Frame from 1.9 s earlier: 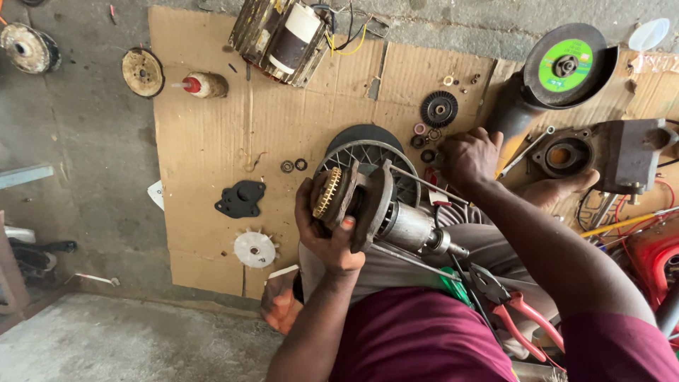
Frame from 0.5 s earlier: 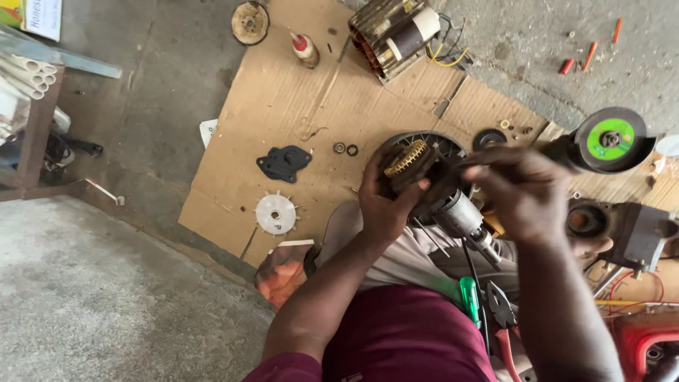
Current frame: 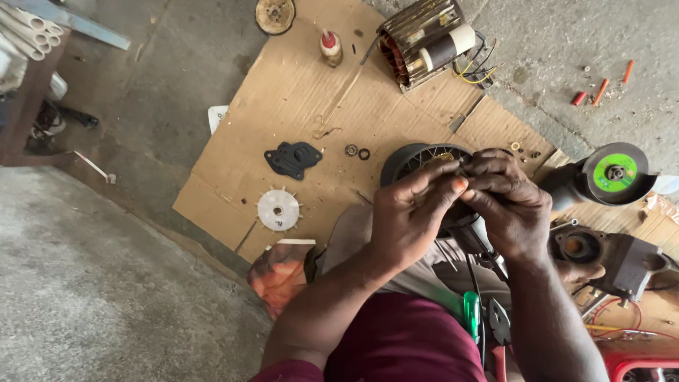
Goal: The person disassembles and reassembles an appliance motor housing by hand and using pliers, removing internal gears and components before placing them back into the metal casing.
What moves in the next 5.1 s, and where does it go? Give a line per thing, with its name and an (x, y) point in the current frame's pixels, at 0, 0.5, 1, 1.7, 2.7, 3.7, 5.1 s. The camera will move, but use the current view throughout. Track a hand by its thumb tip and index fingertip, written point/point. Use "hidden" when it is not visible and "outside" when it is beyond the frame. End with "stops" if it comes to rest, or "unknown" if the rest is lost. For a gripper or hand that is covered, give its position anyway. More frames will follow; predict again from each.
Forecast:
motor rotor assembly with brass impeller: (462, 215) (462, 215) (459, 200) (471, 213) (469, 214) (470, 214) (458, 183)
left hand: (456, 186)/(456, 163) (443, 181)/(445, 161) (414, 157)/(418, 142) (426, 171)/(435, 158) (416, 178)/(438, 158) (418, 174)/(438, 157) (459, 178)/(403, 113)
right hand: (461, 196)/(467, 184) (470, 196)/(471, 174) (534, 258)/(524, 235) (504, 267)/(507, 234) (502, 267)/(501, 241) (503, 271)/(507, 243) (475, 174)/(478, 163)

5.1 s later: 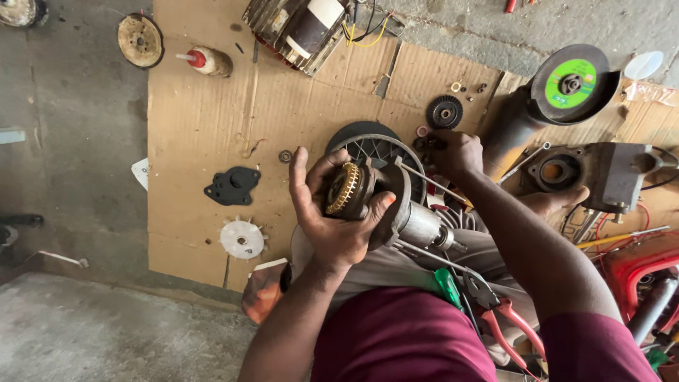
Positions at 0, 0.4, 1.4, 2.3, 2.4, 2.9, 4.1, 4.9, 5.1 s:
motor rotor assembly with brass impeller: (388, 207) (386, 204) (401, 232) (409, 205) (408, 206) (406, 206) (381, 216) (385, 214) (378, 216)
small metal nut: hidden (462, 135) (366, 195) hidden hidden hidden hidden hidden hidden
left hand: (388, 200)/(304, 150) (390, 205)/(306, 150) (371, 202)/(360, 184) (331, 181)/(332, 162) (334, 180)/(335, 161) (348, 182)/(354, 162) (347, 186)/(361, 169) (338, 185)/(359, 171) (338, 188)/(357, 173)
right hand: (431, 149)/(431, 135) (461, 146)/(465, 131) (486, 198)/(487, 173) (448, 246)/(453, 206) (447, 249)/(453, 206) (449, 249)/(456, 206) (460, 240)/(461, 208) (480, 211)/(460, 201) (464, 246)/(467, 211)

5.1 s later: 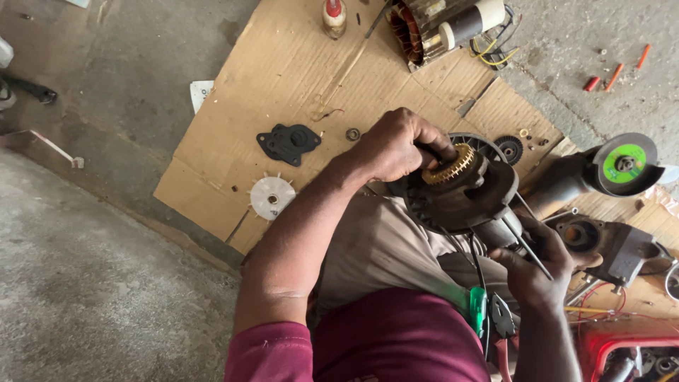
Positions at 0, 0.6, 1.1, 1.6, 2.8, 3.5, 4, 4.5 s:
motor rotor assembly with brass impeller: (477, 192) (478, 192) (476, 193) (479, 191) (493, 193) (487, 198) stops
red-handled pliers: (503, 333) (503, 333) (503, 333) (503, 333) (503, 333) (508, 339) (524, 328) (366, 221)
left hand: (424, 164)/(453, 154) (447, 162)/(446, 156) (440, 153)/(441, 151) (447, 157)/(446, 154) (509, 194)/(494, 145) (438, 213)/(419, 167) outside/(514, 342) (376, 269)/(371, 255)
right hand: (509, 257)/(516, 229) (497, 256)/(522, 218) (542, 231)/(518, 225) (552, 227)/(525, 220) (547, 253)/(537, 246) outside outside (506, 267)/(514, 261)

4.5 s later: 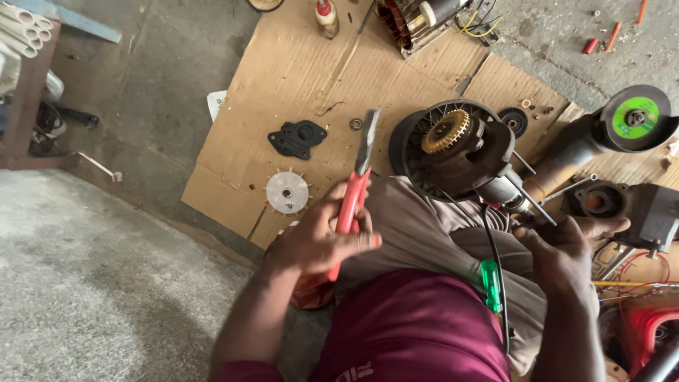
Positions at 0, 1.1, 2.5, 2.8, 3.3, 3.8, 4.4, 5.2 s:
motor rotor assembly with brass impeller: (474, 155) (474, 151) (459, 146) (452, 143) (450, 149) (450, 146) (442, 160) (449, 146)
red-handled pliers: (356, 186) (402, 171) (381, 173) (387, 171) (382, 181) (383, 180) (380, 187) (380, 181)
left hand: (372, 231)/(367, 220) (378, 219)/(377, 194) (379, 215)/(376, 205) (387, 211)/(384, 206) (387, 219)/(385, 211) (387, 223)/(388, 202) (384, 226)/(386, 208) (384, 218)/(385, 195)
right hand: (517, 232)/(526, 226) (487, 208)/(514, 168) (479, 185)/(514, 153) (478, 182)/(505, 148) (473, 177)/(493, 148) (464, 169)/(499, 139) (466, 175)/(485, 140) (463, 170)/(488, 138)

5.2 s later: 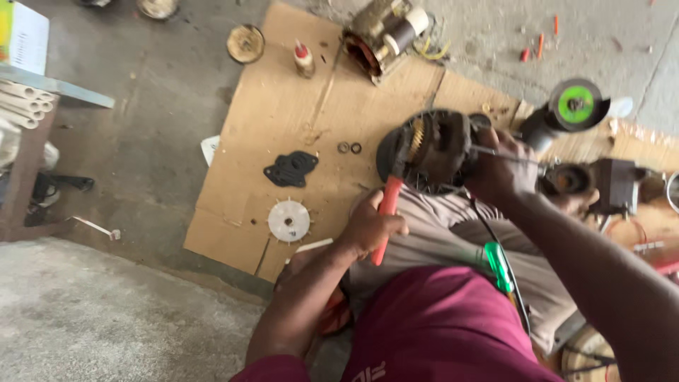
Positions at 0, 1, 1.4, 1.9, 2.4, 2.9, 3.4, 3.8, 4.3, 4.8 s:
motor rotor assembly with brass impeller: (451, 146) (466, 154) (461, 145) (455, 135) (461, 139) (467, 140) (461, 138) stops
red-handled pliers: (393, 189) (349, 176) stops
left hand: (403, 223)/(397, 202) (350, 169)/(348, 170) (490, 150)/(471, 137) (498, 126)/(463, 113) (503, 134)/(474, 124) (511, 135)/(481, 129) (510, 133)/(475, 123) (509, 133)/(476, 124) (504, 131)/(485, 125) (513, 133)/(487, 127)
right hand: (464, 168)/(481, 136) (476, 192)/(497, 140) (474, 210)/(494, 154) (524, 209)/(522, 199) (532, 197)/(526, 228) (522, 211)/(525, 202) (535, 199)/(516, 221) (532, 215)/(531, 200) (516, 214)/(518, 203) (528, 203)/(509, 208)

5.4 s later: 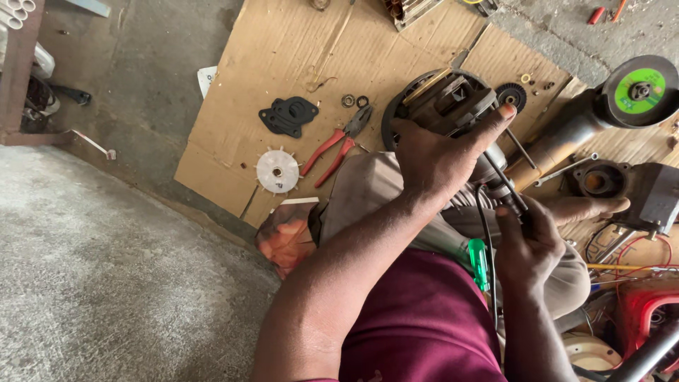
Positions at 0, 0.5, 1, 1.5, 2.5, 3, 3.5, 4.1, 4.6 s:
motor rotor assembly with brass impeller: (463, 112) (463, 112) (461, 114) (461, 111) (457, 109) (457, 108) (451, 110) (449, 112) (462, 110)
left hand: (509, 113)/(483, 104) (509, 115)/(483, 104) (507, 115)/(482, 100) (504, 108)/(480, 101) (503, 108)/(484, 99) (498, 109)/(483, 100) (496, 108)/(478, 99) (494, 106)/(476, 92) (492, 104)/(469, 84)
right hand: (510, 206)/(514, 201) (532, 198)/(508, 213) (534, 202)/(503, 203) (501, 215)/(527, 197) (524, 198)/(506, 212) (506, 205)/(505, 211) (537, 194)/(503, 224) (535, 207)/(507, 207) (518, 229)/(533, 212)

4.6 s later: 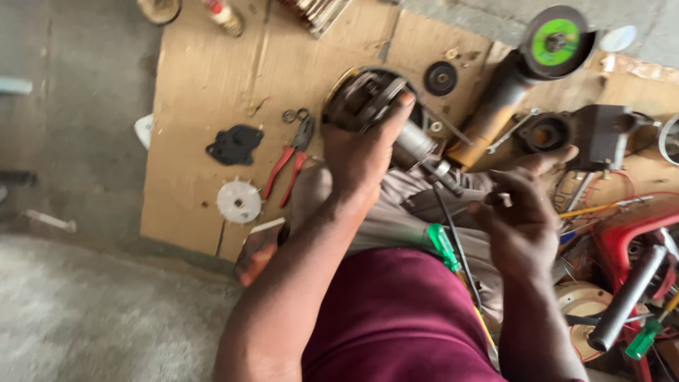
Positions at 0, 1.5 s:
left hand: (405, 99)/(383, 82) (357, 150)/(354, 49)
right hand: (472, 206)/(481, 186) (426, 142)/(411, 83)

